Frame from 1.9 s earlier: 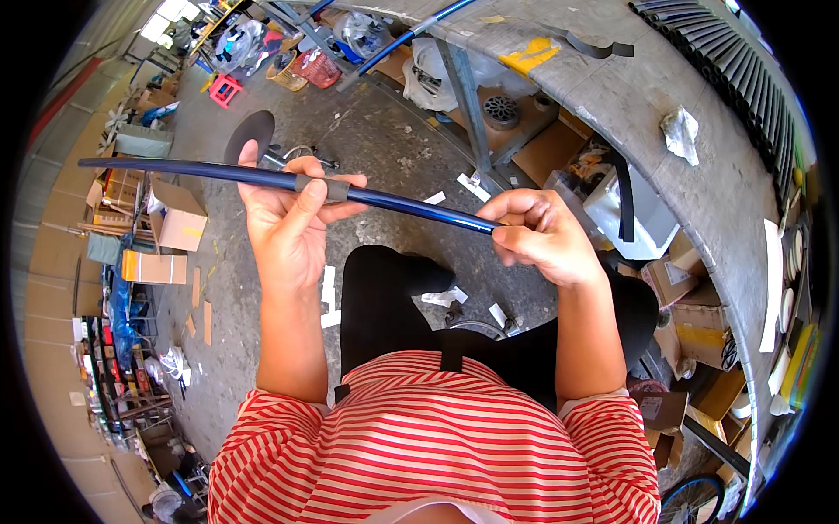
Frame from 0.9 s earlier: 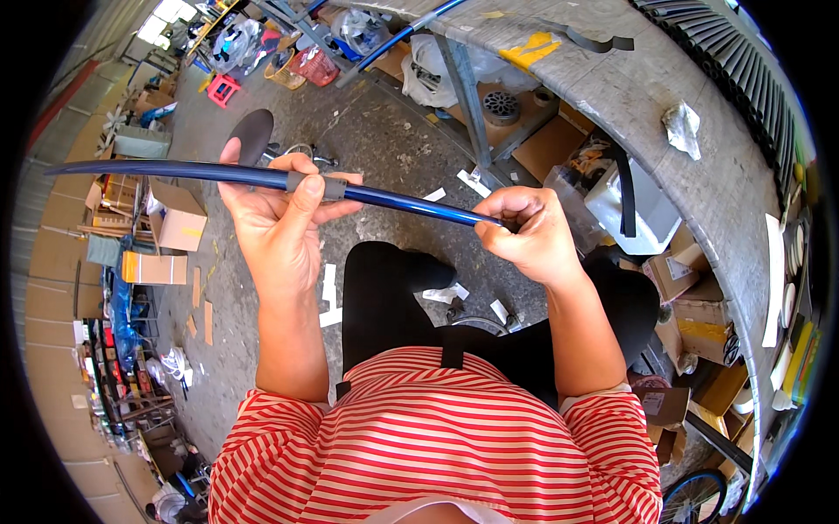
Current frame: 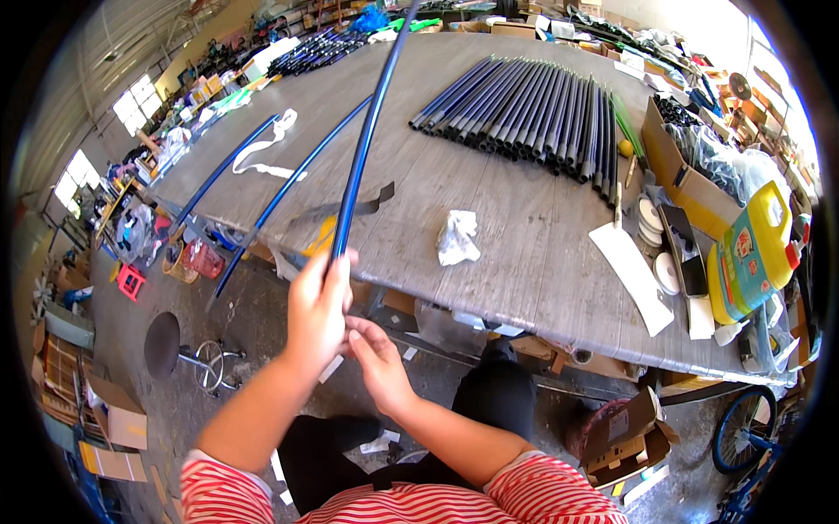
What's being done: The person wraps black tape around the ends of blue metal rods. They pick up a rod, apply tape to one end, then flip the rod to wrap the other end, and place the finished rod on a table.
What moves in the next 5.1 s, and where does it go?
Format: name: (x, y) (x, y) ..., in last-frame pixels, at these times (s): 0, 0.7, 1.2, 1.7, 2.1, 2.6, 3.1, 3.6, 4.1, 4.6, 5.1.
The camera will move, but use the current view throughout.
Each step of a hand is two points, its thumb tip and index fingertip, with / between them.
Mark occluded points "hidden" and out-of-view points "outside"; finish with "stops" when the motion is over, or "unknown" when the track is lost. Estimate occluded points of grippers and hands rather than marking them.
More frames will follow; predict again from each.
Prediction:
blue rod: (358, 164) (474, 92) hidden hidden hidden hidden hidden hidden hidden hidden hidden
dark gray strip: (362, 207) (362, 207) (362, 207) (362, 207) (335, 220) (154, 370) (245, 350) (245, 350) hidden hidden hidden
dark gray strip: (456, 304) (456, 304) (456, 304) (456, 304) (456, 304) (456, 304) (456, 304) (456, 304) (479, 311) (486, 314) (479, 311)
left hand: (345, 259)/(355, 265) (480, 117)/(472, 117) (339, 142)/(333, 134) (274, 223)/(272, 210) (265, 220)/(261, 220) (159, 408)/(144, 390) (217, 432)/(212, 433) (285, 458)/(284, 458) (287, 466)/(284, 464) (289, 470)/(286, 465) (291, 472)/(289, 468)
right hand: (358, 330)/(344, 322) (353, 378)/(361, 364) (364, 384)/(373, 371) (373, 383)/(378, 367) (370, 381)/(376, 368) (377, 390)/(381, 376) (400, 396)/(403, 391) (454, 334)/(468, 333) (496, 318)/(505, 321) (495, 316)/(501, 320) (498, 295)/(496, 305)

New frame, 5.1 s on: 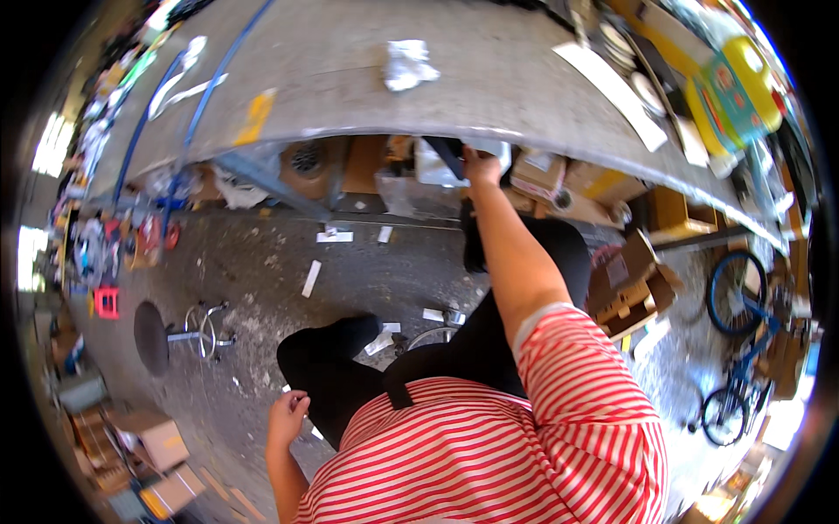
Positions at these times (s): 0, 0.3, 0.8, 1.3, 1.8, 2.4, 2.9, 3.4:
blue rod: (199, 111) (199, 111) (201, 145) (210, 161) (168, 293) (301, 368) (354, 413) (327, 405)
dark gray strip: (450, 155) (374, 159) (262, 250) (253, 210) (252, 253) (236, 304) (212, 339) (201, 341)
left hand: (307, 400)/(304, 396) (290, 387)/(285, 383) (166, 195)/(156, 191) (194, 149)/(199, 162) (204, 272)/(230, 275) (298, 384)/(294, 391) (319, 345)/(338, 351) (278, 348)/(300, 338)
right hand: (466, 144)/(466, 155) (411, 152)/(415, 164) (336, 204)/(340, 218) (316, 211)/(312, 223) (292, 231)/(298, 246) (288, 283)/(300, 285) (286, 283)/(290, 290) (295, 285)/(302, 290)

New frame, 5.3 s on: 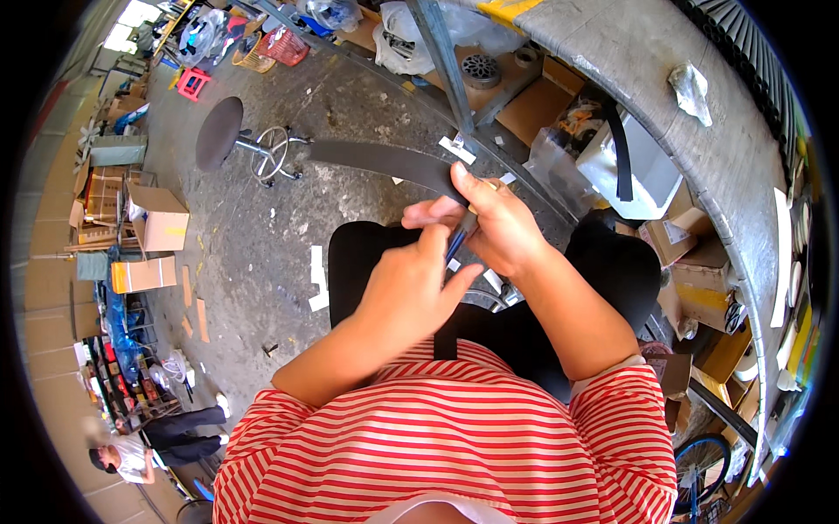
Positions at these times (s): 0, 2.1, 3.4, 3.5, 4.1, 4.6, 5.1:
blue rod: (454, 246) (497, 222) (465, 227) (464, 232) (461, 253) (461, 256) (462, 242)
dark gray strip: (391, 161) (452, 134) (428, 151) (437, 152) (429, 132) (410, 111) (420, 130)
left hand: (483, 275)/(461, 257) (506, 278)/(481, 252) (492, 271)/(472, 260) (493, 272)/(473, 261) (484, 262)/(466, 268) (467, 269)/(460, 263) (487, 282)/(470, 253)
right hand: (465, 163)/(436, 218) (506, 140)/(491, 165) (469, 148)/(443, 187) (472, 147)/(445, 188) (501, 136)/(477, 185) (500, 136)/(482, 185) (486, 136)/(465, 179)

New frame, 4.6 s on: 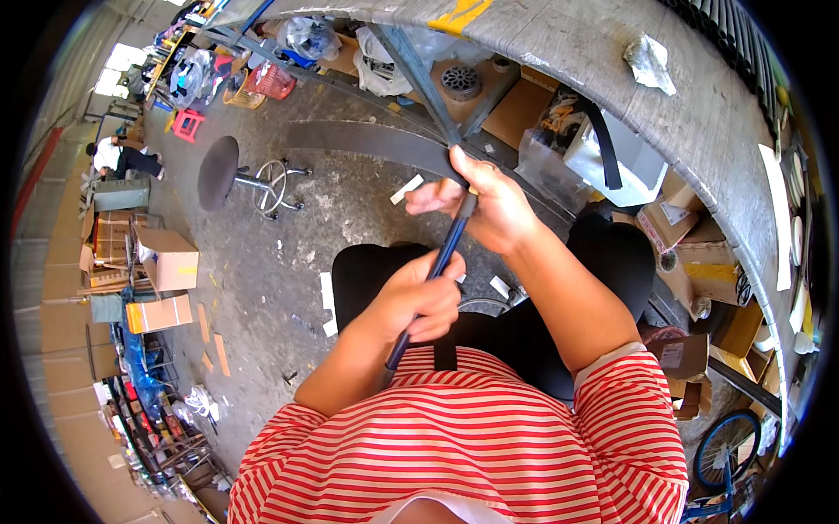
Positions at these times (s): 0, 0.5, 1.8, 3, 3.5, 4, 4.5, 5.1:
blue rod: (438, 266) (441, 253) (448, 251) (437, 239) (438, 235) (433, 266) (439, 262) (431, 265)
dark gray strip: (374, 139) (388, 154) (399, 153) (378, 154) (395, 173) (416, 157) (422, 148) (381, 139)
left hand: (445, 278)/(439, 273) (471, 289)/(453, 263) (477, 291)/(457, 267) (465, 283)/(450, 264) (459, 278)/(445, 272) (465, 280)/(447, 272) (459, 276)/(451, 278) (460, 272)/(450, 271)
right hand: (462, 148)/(450, 197) (451, 150)/(436, 193) (457, 147)/(446, 187) (439, 154)/(425, 195) (433, 165)/(417, 201) (456, 143)/(441, 189) (463, 141)/(454, 188) (454, 143)/(442, 186)

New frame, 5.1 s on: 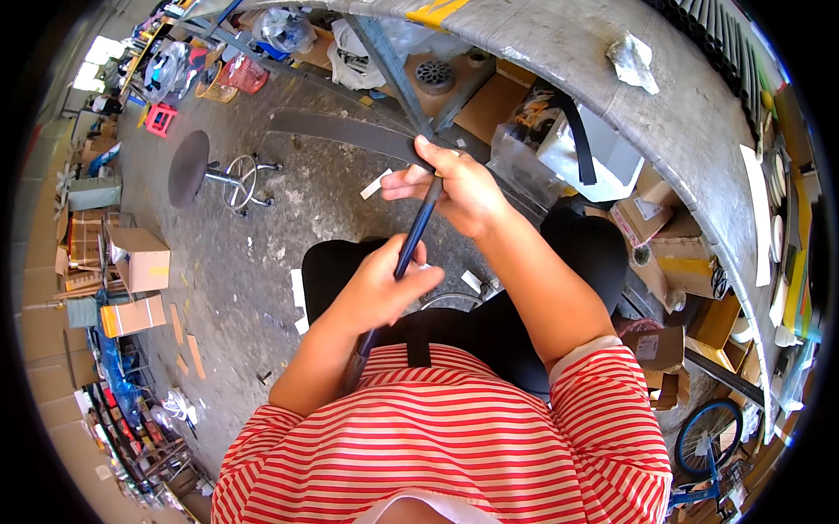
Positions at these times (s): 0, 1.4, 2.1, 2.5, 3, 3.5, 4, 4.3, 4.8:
blue rod: (402, 262) (366, 203) (370, 233) (354, 314) (360, 327) (353, 331) (371, 309) (376, 323) (338, 325)
dark gray strip: (351, 132) (491, 90) hidden hidden hidden hidden hidden hidden hidden
crumpled white cloth: (633, 63) (633, 63) (643, 61) (362, 196) (368, 218) (473, 162) (663, 89) stops
left hand: (433, 269)/(423, 268) (377, 206)/(374, 219) (386, 224)/(378, 243) (392, 257)/(385, 273) (391, 273)/(380, 290) (376, 270)/(367, 296) (401, 264)/(392, 286) (416, 265)/(402, 288) (414, 275)/(401, 298)
right hand: (427, 137)/(414, 181) (502, 90)/(502, 105) (625, 55)/(628, 49) (410, 228)/(382, 204) (415, 226)/(393, 205) (471, 58)/(499, 70) (434, 134)/(425, 90) (404, 163)/(400, 136) (403, 260)/(428, 264)

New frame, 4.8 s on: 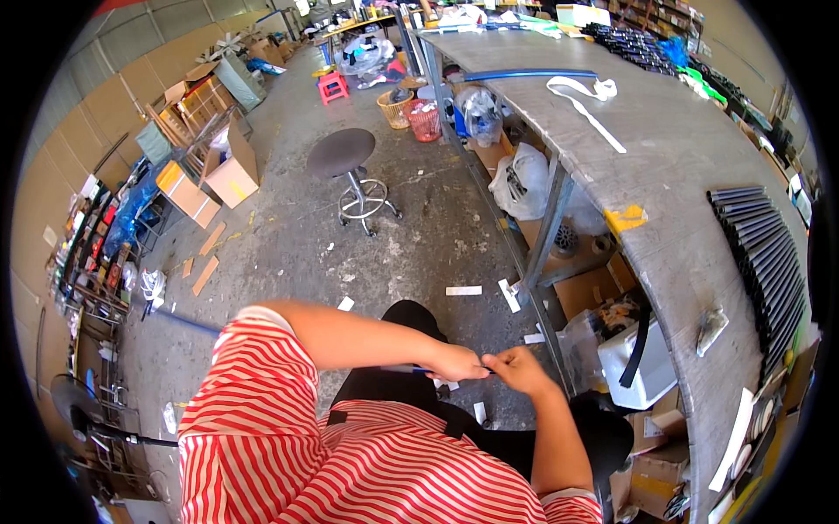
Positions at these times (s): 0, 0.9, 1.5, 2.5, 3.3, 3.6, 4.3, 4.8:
blue rod: (400, 368) (335, 236) (485, 282) (516, 274) (499, 335) (489, 319) (466, 322) (434, 248)
left hand: (485, 374)/(461, 383) (357, 256)/(374, 252) (339, 232)/(345, 235) (359, 277)/(365, 255) (379, 353)/(348, 348) (350, 296)/(332, 279) (357, 305)/(348, 289) (388, 167)/(423, 147)
right hand: (484, 359)/(494, 374) (535, 335)/(529, 359) (742, 329)/(722, 297) (675, 262)/(672, 259) (684, 299)/(659, 342) (731, 335)/(718, 344) (695, 339)/(662, 325) (499, 357)/(473, 374)

